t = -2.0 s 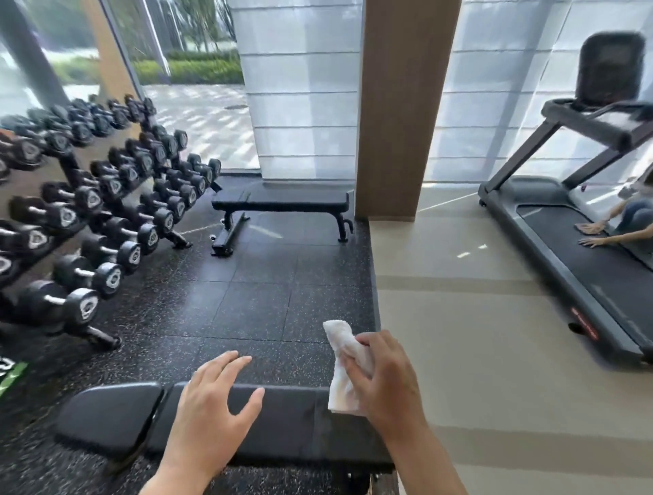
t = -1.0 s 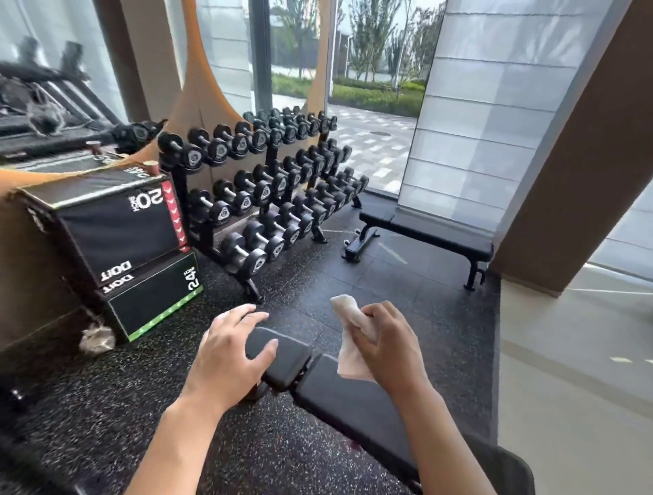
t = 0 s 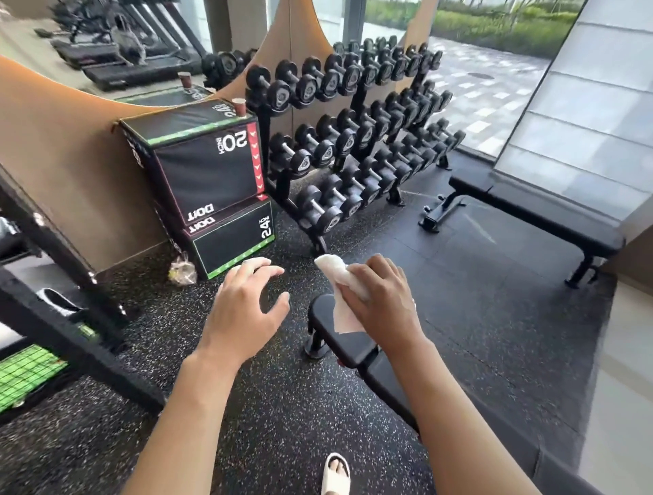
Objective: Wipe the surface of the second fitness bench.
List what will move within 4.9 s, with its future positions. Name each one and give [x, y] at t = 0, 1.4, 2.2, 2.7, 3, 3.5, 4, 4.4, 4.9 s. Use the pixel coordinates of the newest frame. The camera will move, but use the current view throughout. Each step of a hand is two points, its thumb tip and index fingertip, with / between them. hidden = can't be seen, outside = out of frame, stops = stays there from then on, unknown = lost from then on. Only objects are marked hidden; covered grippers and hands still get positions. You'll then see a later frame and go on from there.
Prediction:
white cloth: [343, 292] [291, 179] [289, 154] [326, 138] [341, 136] [331, 118] [337, 104] [369, 105] [424, 106]
left hand: [283, 294]/[281, 271] [252, 167]/[256, 161] [253, 142]/[256, 139] [294, 122]/[297, 121] [311, 117]/[315, 117] [310, 101]/[315, 99] [315, 88]/[320, 85] [347, 86]/[351, 83] [399, 88]/[403, 86]
right hand: [341, 284]/[350, 270] [288, 167]/[294, 171] [286, 144]/[292, 148] [326, 129]/[332, 134] [341, 128]/[347, 133] [331, 111]/[337, 116] [338, 97]/[344, 102] [370, 98]/[375, 103] [426, 100]/[430, 104]

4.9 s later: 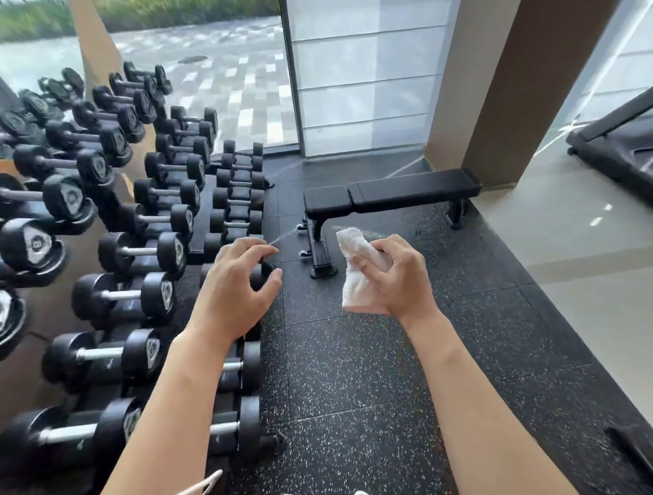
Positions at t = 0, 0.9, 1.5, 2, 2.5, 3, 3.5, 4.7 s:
white cloth: [360, 270] [359, 165] [374, 129] [362, 115] [325, 98] [326, 90] [327, 99] [307, 190]
left hand: [277, 272]/[275, 254] [304, 157]/[303, 142] [325, 124]/[316, 110] [320, 104]/[307, 103] [289, 89]/[281, 81] [287, 83]/[282, 78] [293, 83]/[288, 84] [295, 187]/[295, 185]
right hand: [356, 256]/[366, 256] [356, 154]/[366, 157] [371, 119]/[379, 123] [358, 106]/[363, 109] [321, 91]/[327, 95] [322, 83]/[329, 87] [324, 96]/[328, 97] [307, 187]/[310, 187]

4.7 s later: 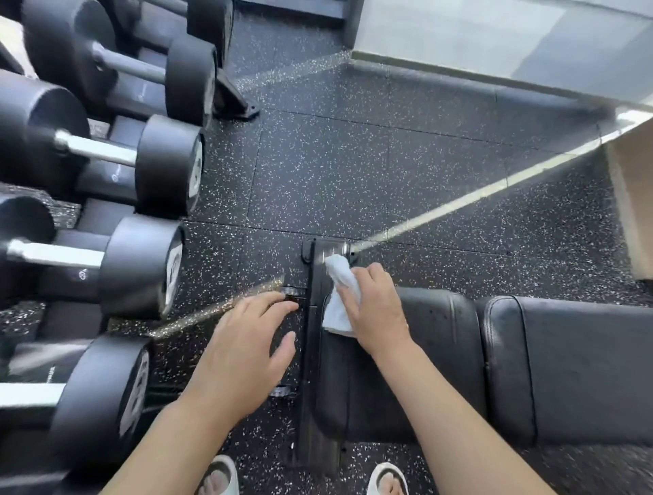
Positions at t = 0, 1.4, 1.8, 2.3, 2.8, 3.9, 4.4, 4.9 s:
white cloth: [341, 296] [369, 411] [394, 294] [408, 320] [421, 399] [437, 302] [431, 288] [325, 293]
left hand: [291, 332]/[296, 302] [348, 333]/[354, 302] [370, 314]/[370, 288] [368, 315]/[367, 286] [370, 314]/[368, 286] [372, 315]/[368, 287] [365, 324]/[369, 297] [279, 380]/[287, 354]
right hand: [342, 285]/[352, 282] [372, 403]/[372, 385] [404, 286]/[410, 286] [418, 315]/[420, 308] [431, 393]/[425, 377] [453, 299]/[449, 296] [438, 284]/[440, 285] [333, 285]/[340, 290]

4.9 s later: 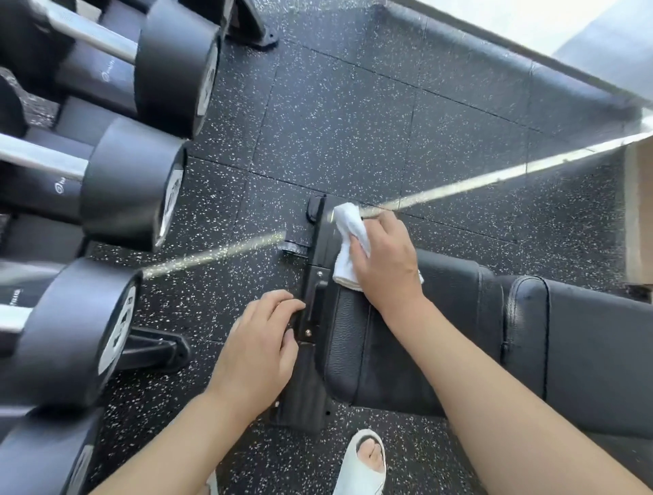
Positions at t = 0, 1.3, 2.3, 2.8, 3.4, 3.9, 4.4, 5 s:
white cloth: [350, 246] [479, 271] [439, 253] [448, 259] [340, 262] [330, 288] [319, 353] [457, 371]
left hand: [289, 333]/[301, 307] [410, 271]/[401, 247] [408, 273]/[393, 249] [405, 273]/[396, 248] [331, 322]/[313, 302] [247, 332]/[253, 314] [254, 336]/[263, 318] [426, 320]/[443, 299]
right hand: [361, 237]/[367, 245] [491, 266]/[496, 272] [441, 249]/[450, 252] [447, 249]/[454, 262] [324, 240]/[328, 240] [313, 272]/[319, 272] [307, 352]/[312, 349] [470, 367]/[479, 368]

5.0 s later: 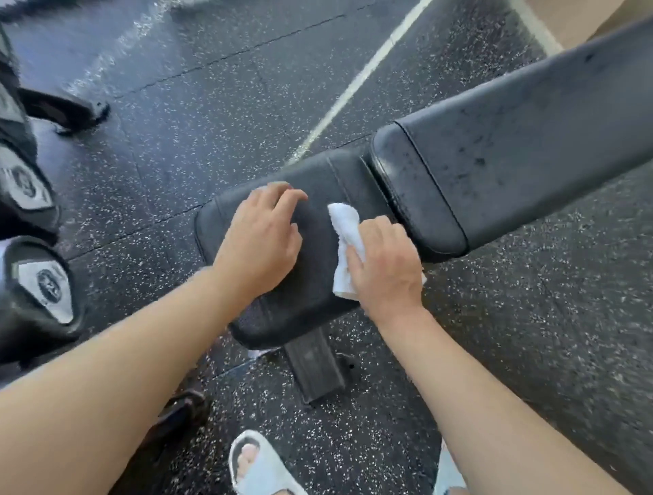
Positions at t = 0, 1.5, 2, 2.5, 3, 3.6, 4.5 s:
white cloth: [348, 252] [311, 340] [364, 293] [382, 287] [393, 279] [369, 266] [363, 240]
left hand: [286, 229]/[294, 202] [314, 206]/[305, 175] stops
right hand: [354, 241]/[368, 236] [301, 433]/[314, 418] [368, 300]/[377, 300] [396, 286]/[397, 297] [409, 284]/[409, 288] [377, 272]/[389, 267] [360, 228]/[361, 222]

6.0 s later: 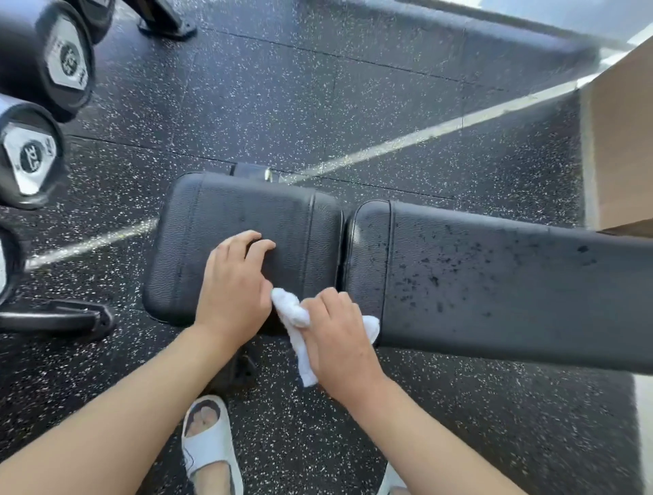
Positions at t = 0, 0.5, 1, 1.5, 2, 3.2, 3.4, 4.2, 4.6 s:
white cloth: [306, 331] [356, 276] [360, 253] [361, 225] [356, 302] [399, 195] [399, 210] [366, 212] [375, 335]
left hand: [259, 277]/[264, 248] [313, 242]/[311, 213] stops
right hand: [311, 321]/[310, 317] [351, 258]/[359, 252] [357, 242]/[363, 237] [362, 210]/[368, 208] [355, 290]/[356, 287] [405, 179]/[410, 184] [408, 196]/[409, 198] [365, 199]/[373, 199] [377, 321]/[374, 321]

